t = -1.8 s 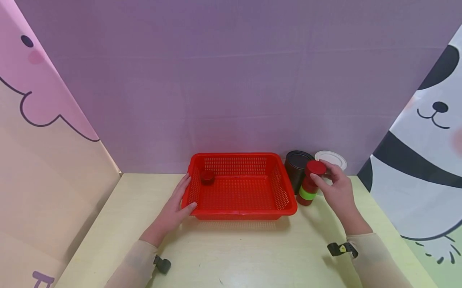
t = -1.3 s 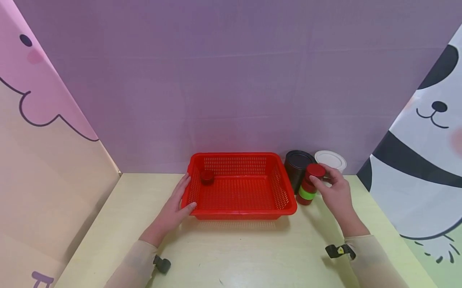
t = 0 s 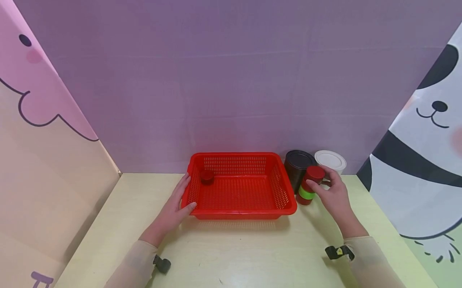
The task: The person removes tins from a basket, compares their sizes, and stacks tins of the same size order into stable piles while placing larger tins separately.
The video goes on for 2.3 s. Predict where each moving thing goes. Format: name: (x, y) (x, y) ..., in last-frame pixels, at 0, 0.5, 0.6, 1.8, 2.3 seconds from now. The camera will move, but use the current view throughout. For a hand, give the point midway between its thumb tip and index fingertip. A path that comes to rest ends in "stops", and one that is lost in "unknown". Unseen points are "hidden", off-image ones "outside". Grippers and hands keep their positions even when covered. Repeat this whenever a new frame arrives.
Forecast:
right hand: (319, 171) (324, 167) (323, 166) (277, 158) (258, 153)

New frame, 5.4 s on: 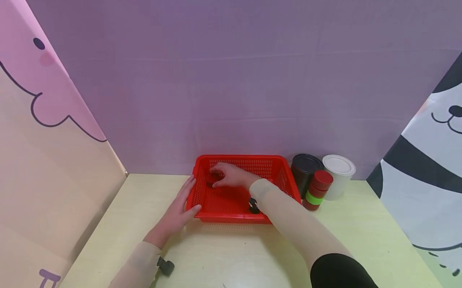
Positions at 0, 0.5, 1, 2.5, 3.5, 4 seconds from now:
small red round tin: (213, 179) (213, 179) (215, 183) (217, 179) (219, 166) (232, 162)
right hand: (221, 178) (222, 180) (223, 183) (223, 180) (227, 167) (239, 163)

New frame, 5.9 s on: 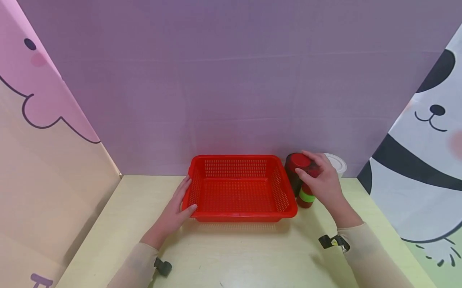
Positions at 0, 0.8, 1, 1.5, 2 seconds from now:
small red round tin: (300, 162) (319, 166) stops
right hand: (305, 161) (323, 163) stops

